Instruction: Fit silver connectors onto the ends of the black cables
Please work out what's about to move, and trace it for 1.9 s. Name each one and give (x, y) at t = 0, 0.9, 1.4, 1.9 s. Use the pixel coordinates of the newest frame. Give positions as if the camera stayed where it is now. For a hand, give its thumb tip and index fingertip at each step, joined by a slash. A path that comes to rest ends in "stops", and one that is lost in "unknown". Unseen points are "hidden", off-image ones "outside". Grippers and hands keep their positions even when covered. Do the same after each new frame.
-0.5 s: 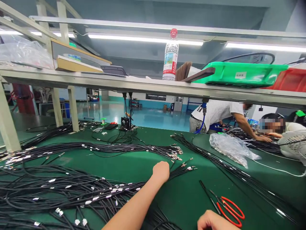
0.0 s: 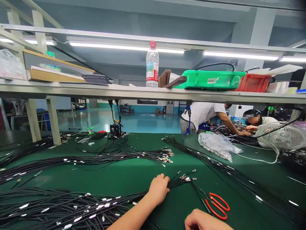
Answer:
black cable with silver connector: (168, 183) (175, 186) (185, 185) (184, 188)
left hand: (167, 190)/(169, 183) (173, 189)/(176, 188) (197, 188)/(199, 189) (200, 189)/(198, 195)
right hand: outside (200, 176)/(197, 179) (201, 181)/(199, 183) (198, 183)/(198, 191)

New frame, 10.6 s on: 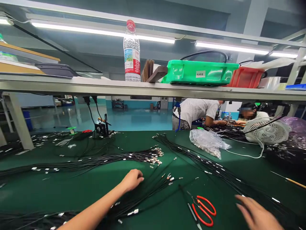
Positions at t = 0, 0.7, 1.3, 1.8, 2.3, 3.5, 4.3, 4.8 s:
black cable with silver connector: hidden (158, 213) (128, 229) (172, 202) (170, 203) (168, 206) (167, 206) (168, 209)
left hand: (146, 176)/(146, 176) (153, 217)/(158, 219) outside/(131, 224) (175, 204)/(178, 215) (177, 206)/(181, 203) (183, 207)/(185, 212) (182, 209)/(181, 214) (183, 212)/(181, 215)
right hand: (230, 203)/(224, 199) (172, 212)/(166, 213) (184, 210)/(183, 210) (185, 203)/(181, 190) (186, 194)/(183, 198) (183, 198)/(190, 215) (182, 198)/(188, 216) (182, 200)/(189, 218)

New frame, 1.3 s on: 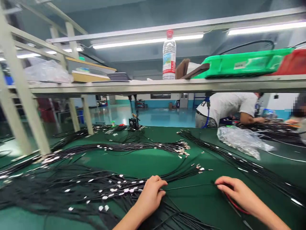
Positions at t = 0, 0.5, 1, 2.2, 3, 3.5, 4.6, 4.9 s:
black cable with silver connector: (170, 189) (208, 176) (207, 176) (205, 176) (205, 177) (205, 179) (206, 181) (206, 183)
left hand: (166, 191)/(172, 186) (211, 178)/(214, 187) (213, 179)/(216, 178) (220, 178)/(221, 183) (219, 179)/(218, 184) (220, 181)/(218, 185) (215, 182)/(216, 186) (217, 187)/(221, 191)
right hand: (219, 187)/(216, 188) (221, 177)/(217, 168) (222, 170)/(219, 174) (219, 173)/(227, 187) (218, 172)/(225, 187) (218, 175)/(225, 189) (217, 174)/(223, 188) (218, 180)/(225, 190)

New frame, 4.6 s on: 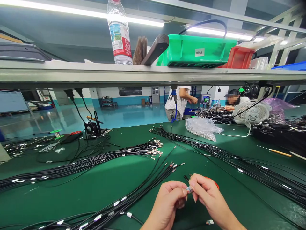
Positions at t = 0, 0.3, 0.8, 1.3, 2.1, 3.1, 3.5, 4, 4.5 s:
black cable with silver connector: (179, 194) (179, 194) (174, 205) hidden hidden hidden hidden hidden hidden
black cable with silver connector: hidden hidden hidden (155, 185) (173, 183) (176, 187) (177, 186) (189, 183) hidden
left hand: (188, 192)/(190, 198) (190, 196)/(194, 198) (178, 209)/(184, 209) (161, 190)/(164, 190) (176, 191)/(179, 182) (187, 186)/(190, 194) (187, 187)/(189, 188) (194, 188)/(194, 192) unknown
right hand: (189, 180)/(196, 196) (191, 185)/(198, 195) (204, 190)/(200, 188) (199, 180)/(194, 181) (196, 165)/(192, 163) (193, 176)/(200, 190) (195, 171)/(201, 186) unknown

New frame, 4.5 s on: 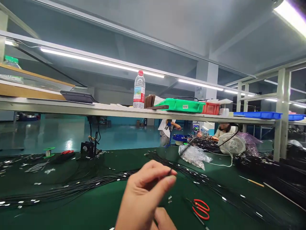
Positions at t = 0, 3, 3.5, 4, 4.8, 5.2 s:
black cable with silver connector: (170, 172) (122, 176) (123, 176) hidden hidden hidden
black cable with silver connector: hidden hidden hidden hidden (150, 193) (170, 208)
left hand: (176, 180)/(176, 179) (126, 171)/(127, 170) (160, 166)/(160, 167) outside (154, 189)/(154, 188) (170, 215)/(171, 209)

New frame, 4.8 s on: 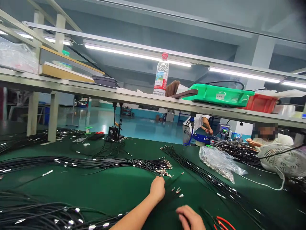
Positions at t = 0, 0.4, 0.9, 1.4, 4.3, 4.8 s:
black cable with silver connector: (162, 187) (184, 213) (183, 209) (183, 209) hidden (163, 133)
left hand: (167, 183)/(167, 183) (183, 221)/(186, 215) (197, 207)/(194, 220) (200, 213)/(195, 215) unknown
right hand: (177, 216)/(175, 215) (199, 195)/(195, 198) (199, 198)/(203, 217) (196, 201)/(204, 221) unknown

